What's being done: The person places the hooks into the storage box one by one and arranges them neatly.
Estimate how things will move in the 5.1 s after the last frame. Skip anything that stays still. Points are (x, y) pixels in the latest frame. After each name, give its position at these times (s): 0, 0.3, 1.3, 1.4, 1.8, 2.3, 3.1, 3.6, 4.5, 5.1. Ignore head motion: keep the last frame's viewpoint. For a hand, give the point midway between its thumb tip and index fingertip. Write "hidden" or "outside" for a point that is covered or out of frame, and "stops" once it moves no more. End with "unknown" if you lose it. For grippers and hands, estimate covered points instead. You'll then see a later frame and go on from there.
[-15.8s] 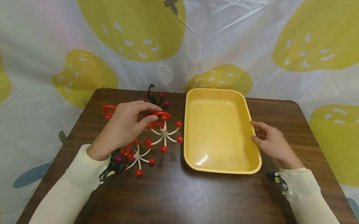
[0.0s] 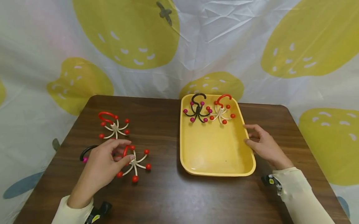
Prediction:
red and white multi-prong hook: (134, 162) (134, 162) (137, 159) (137, 159) (139, 154) (143, 145) (164, 133) (179, 131) (195, 130) (208, 130)
left hand: (138, 148) (137, 151) (134, 144) (135, 143) (138, 138) (143, 129) (163, 118) (178, 114) (200, 111) (215, 113)

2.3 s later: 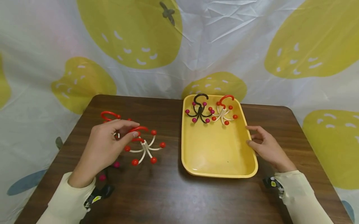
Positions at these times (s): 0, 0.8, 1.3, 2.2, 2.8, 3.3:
red and white multi-prong hook: (144, 144) (166, 133) (180, 132) (197, 130) (210, 131) (219, 131)
left hand: (144, 129) (165, 118) (180, 114) (202, 112) (217, 114) (225, 116)

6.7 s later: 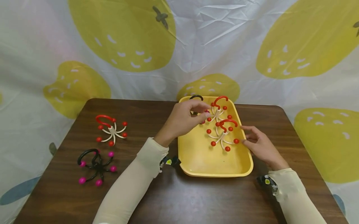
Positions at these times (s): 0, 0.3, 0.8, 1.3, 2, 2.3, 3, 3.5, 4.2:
left hand: (211, 112) (203, 113) (187, 113) (167, 115) (136, 123) (121, 127) (98, 141) (99, 147) (101, 150)

